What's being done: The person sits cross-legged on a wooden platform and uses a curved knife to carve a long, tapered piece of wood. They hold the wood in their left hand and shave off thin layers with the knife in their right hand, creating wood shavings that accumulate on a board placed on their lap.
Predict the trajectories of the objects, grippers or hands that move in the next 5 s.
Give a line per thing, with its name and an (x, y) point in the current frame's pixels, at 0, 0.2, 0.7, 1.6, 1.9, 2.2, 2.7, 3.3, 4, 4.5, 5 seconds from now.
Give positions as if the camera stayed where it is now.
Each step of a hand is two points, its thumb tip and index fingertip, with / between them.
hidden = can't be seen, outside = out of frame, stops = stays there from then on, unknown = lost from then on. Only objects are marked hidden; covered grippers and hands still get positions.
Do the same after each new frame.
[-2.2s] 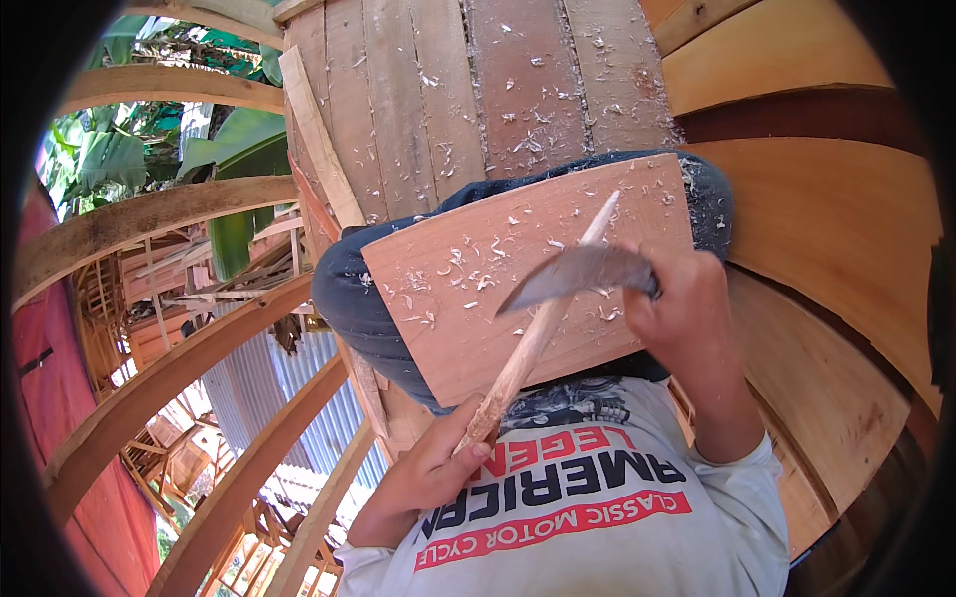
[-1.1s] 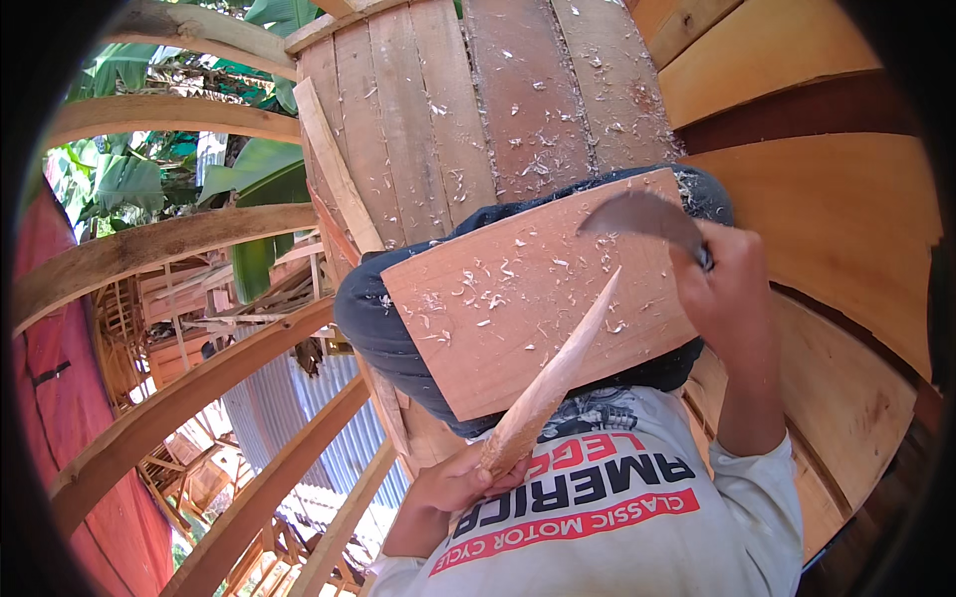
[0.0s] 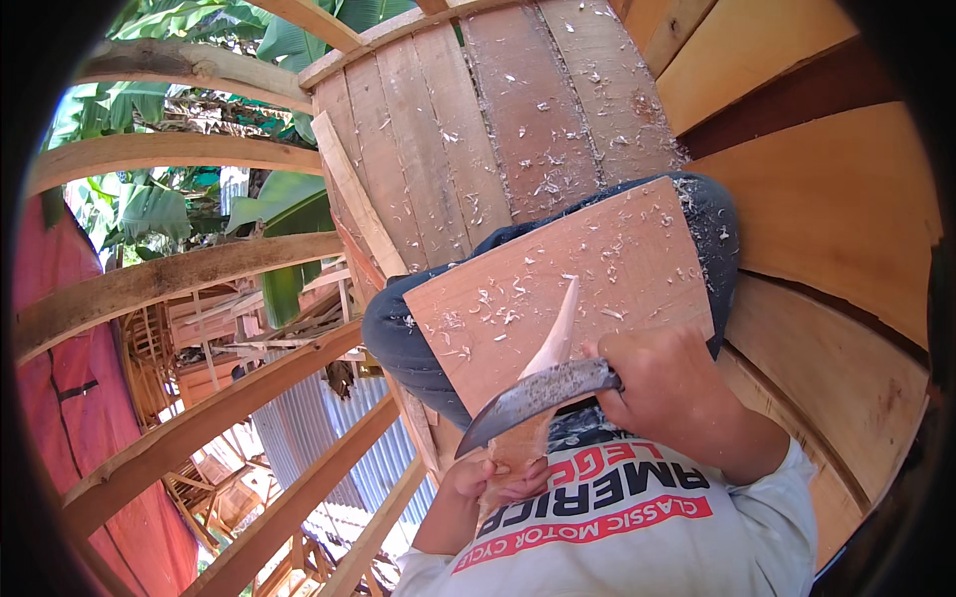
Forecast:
curved knife: (556, 385) (607, 327) (652, 233) (675, 214) (648, 231) (665, 225) (648, 243) (662, 219) (619, 338) (663, 263) (672, 238)
long tapered piece of wood: (532, 412) (533, 395) (539, 374) (564, 373) (560, 367) (568, 369) (571, 376) (574, 367) (565, 373) stops
left hand: (479, 464)/(524, 475) (506, 473)/(532, 469) (526, 452)/(510, 430) (538, 448)/(505, 426) (539, 446)/(505, 428) (536, 446)/(501, 429) (538, 449)/(508, 425) stops
right hand: (620, 324)/(640, 326) (640, 324)/(653, 322) (658, 284)/(664, 278) (669, 267)/(676, 269) (664, 261)/(671, 259) (663, 269)/(676, 277) (659, 280)/(670, 283) (666, 279)/(673, 282) (646, 316)/(660, 321) (658, 302)/(668, 310) (669, 289)/(679, 297)

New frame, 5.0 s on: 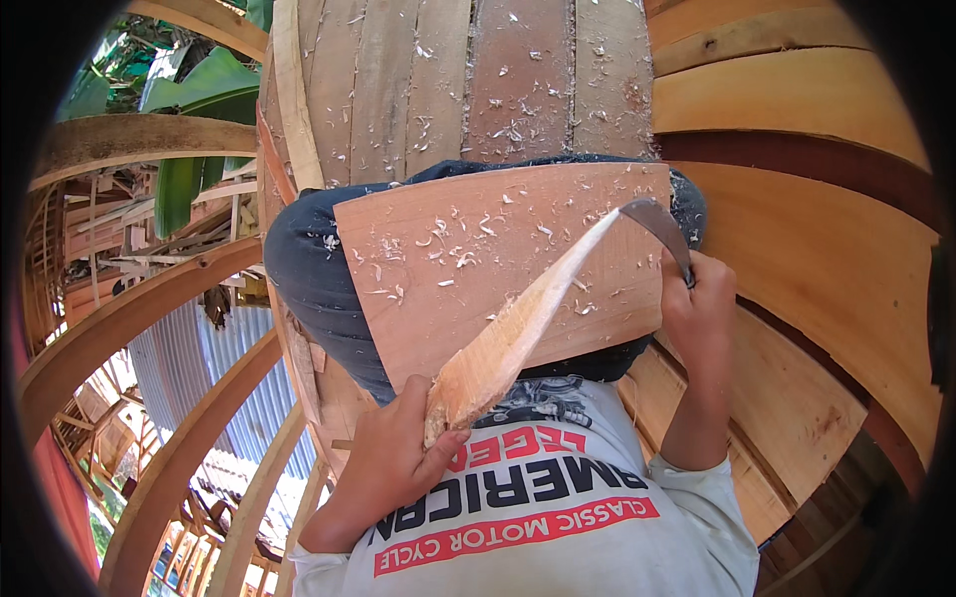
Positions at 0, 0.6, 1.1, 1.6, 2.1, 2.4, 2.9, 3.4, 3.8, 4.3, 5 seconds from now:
curved knife: (666, 228) (644, 261) (671, 227) (638, 243) (585, 292) (642, 244) (596, 279) (545, 346) (594, 265) (605, 249) (536, 298)
long tapered piece of wood: (511, 337) (514, 346) (510, 351) (496, 339) (505, 346) (497, 340) (499, 351) (515, 333) (498, 335) (481, 332) (460, 324)
left hand: (471, 427)/(436, 394) (476, 438)/(442, 402) (473, 438)/(440, 405) (466, 435)/(435, 403) (470, 439)/(443, 401) (467, 441)/(445, 407) (464, 446)/(455, 421) (467, 441)/(458, 428) (469, 438)/(457, 435) (432, 445)/(459, 432) (443, 425)/(457, 414)
right hand: (650, 277)/(655, 288) (640, 293)/(646, 302) (652, 279)/(656, 287) (640, 292)/(642, 297) (612, 325)/(609, 321) (642, 294)/(638, 290) (622, 303)/(624, 301) (599, 329)/(602, 321) (613, 292)/(618, 291) (625, 283)/(626, 283) (576, 310)/(581, 302)

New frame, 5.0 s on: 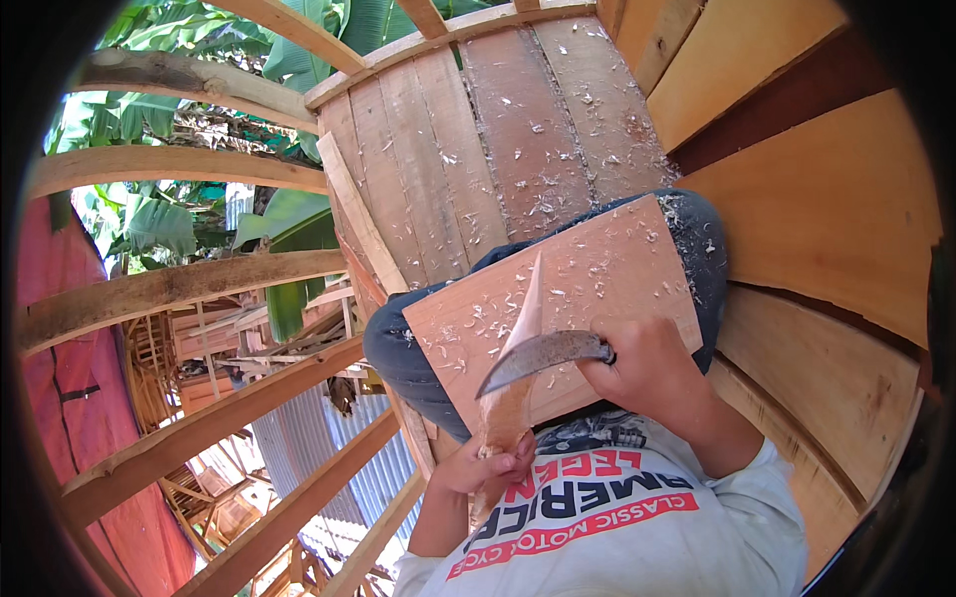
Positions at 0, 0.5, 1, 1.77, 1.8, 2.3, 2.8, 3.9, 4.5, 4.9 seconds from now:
curved knife: (556, 348) (609, 250) (571, 354) (655, 232) (620, 307) (651, 257) (660, 234) (659, 299) (617, 298) (630, 291)
long tapered piece of wood: (512, 379) (543, 387) (521, 378) (548, 397) (534, 385) (549, 394) (566, 403) (558, 407) (552, 377) (569, 373)
left hand: (503, 457)/(524, 451) (533, 473)/(534, 464) (518, 471)/(516, 462) (523, 469)/(515, 452) (523, 464)/(514, 448) (522, 461)/(504, 445) (523, 474)/(512, 455) (533, 486)/(516, 464) (542, 457)/(496, 430) (554, 448)/(516, 426)
right hand: (588, 350)/(597, 342) (620, 295)/(633, 290) (609, 314)/(618, 308) (645, 274)/(655, 277) (637, 299)/(649, 299) (647, 294)/(654, 291) (651, 284)/(662, 291) (655, 317)/(663, 318) (590, 361)/(570, 353) (575, 378)/(543, 355)

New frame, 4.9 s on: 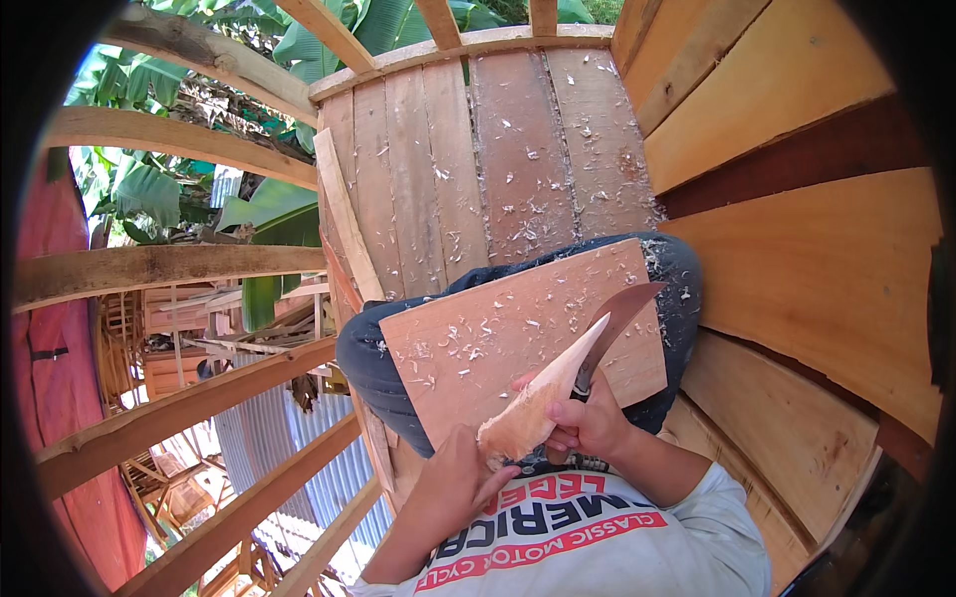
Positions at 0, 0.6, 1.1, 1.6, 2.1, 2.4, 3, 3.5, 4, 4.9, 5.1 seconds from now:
curved knife: (606, 331) (594, 316) (545, 373) (580, 305) (550, 368) (602, 300) (605, 307) (589, 290) (543, 380) (598, 327) (595, 321)
long tapered piece of wood: (536, 400) (525, 386) (489, 393) (493, 428) (501, 435) (514, 439) (511, 438) (509, 434) (503, 436) (527, 450) (512, 440)
left hand: (515, 471)/(480, 445) (508, 460)/(510, 438) (473, 463)/(479, 441) (477, 503)/(482, 469) (491, 509)/(485, 470) (497, 513)/(490, 471) (493, 515)/(493, 477) (483, 508)/(496, 484) (494, 508)/(482, 469) (489, 515)/(505, 483) (478, 515)/(502, 489)
right hand: (543, 409)/(515, 383) (527, 400)/(504, 365) (550, 361)/(575, 368) (597, 328)/(608, 327) (582, 372)/(591, 364) (607, 340)/(616, 338) (596, 348)/(601, 342) (597, 331)/(605, 329) (587, 366)/(598, 365) (587, 361)/(599, 359) (601, 354)/(616, 355)

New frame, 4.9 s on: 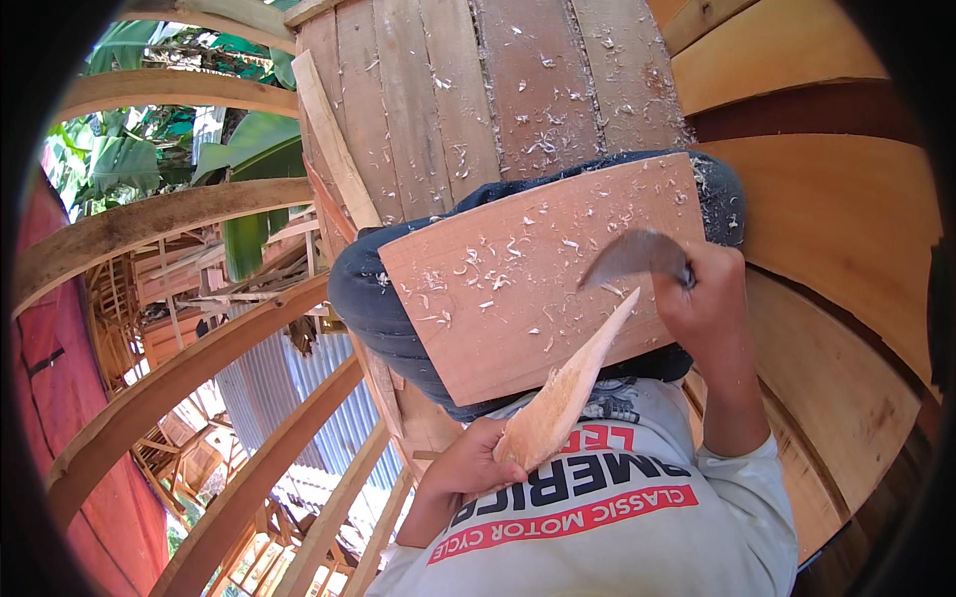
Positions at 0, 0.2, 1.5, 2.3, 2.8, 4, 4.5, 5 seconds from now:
curved knife: (651, 252) (648, 246) (643, 239) (582, 335) (608, 361) (696, 270) (610, 325) (592, 362)
long tapered piece of wood: (560, 396) (544, 384) (519, 372) (533, 392) (548, 390) (565, 337) (552, 358) (563, 355)
left hand: (522, 476)/(534, 433) (510, 478)/(531, 441) (477, 464)/(501, 452) (505, 476)/(506, 463) (528, 476)/(532, 433) (543, 424)/(544, 410) (539, 431)/(523, 416) (539, 438)/(535, 418)
right hand: (639, 293)/(652, 291) (655, 285)/(670, 288) (655, 271)/(657, 265) (647, 288)/(658, 286) (669, 293)/(682, 293) (608, 308)/(616, 307) (659, 282)/(670, 283) (639, 328)/(647, 327)

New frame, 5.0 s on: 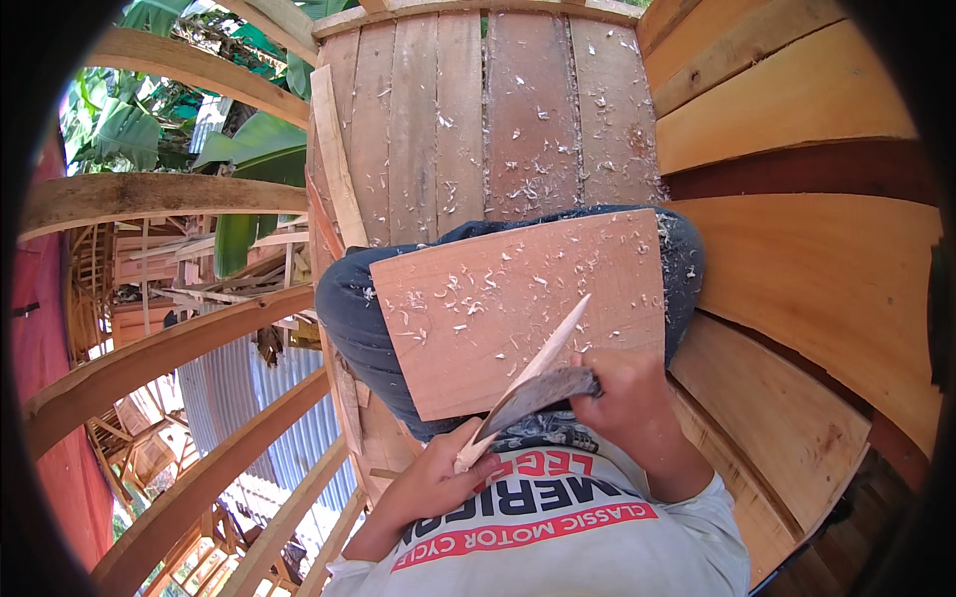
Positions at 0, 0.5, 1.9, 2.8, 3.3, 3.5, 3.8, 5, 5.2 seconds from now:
curved knife: (547, 388) (614, 315) (618, 268) (568, 296) (603, 253) (531, 362) (549, 334) (535, 332) (656, 242)
long tapered piece of wood: (521, 382) (499, 375) (507, 349) (484, 357) (497, 363) (504, 354) (495, 362) (526, 377) (495, 354)
left hand: (496, 455)/(493, 438) (495, 440)/(470, 430) (492, 418)/(457, 402) (476, 428)/(451, 411) (485, 433)/(472, 418) (484, 435)/(472, 417) (484, 436)/(466, 421) (495, 449)/(485, 433) (485, 441)/(472, 431)
right hand: (591, 358)/(599, 359) (605, 334)/(614, 334) (602, 318)/(614, 319) (573, 325)/(594, 327) (592, 305)/(608, 311) (576, 331)/(592, 333) (570, 345)/(580, 344) (577, 330)/(595, 332) (642, 278)/(655, 293)

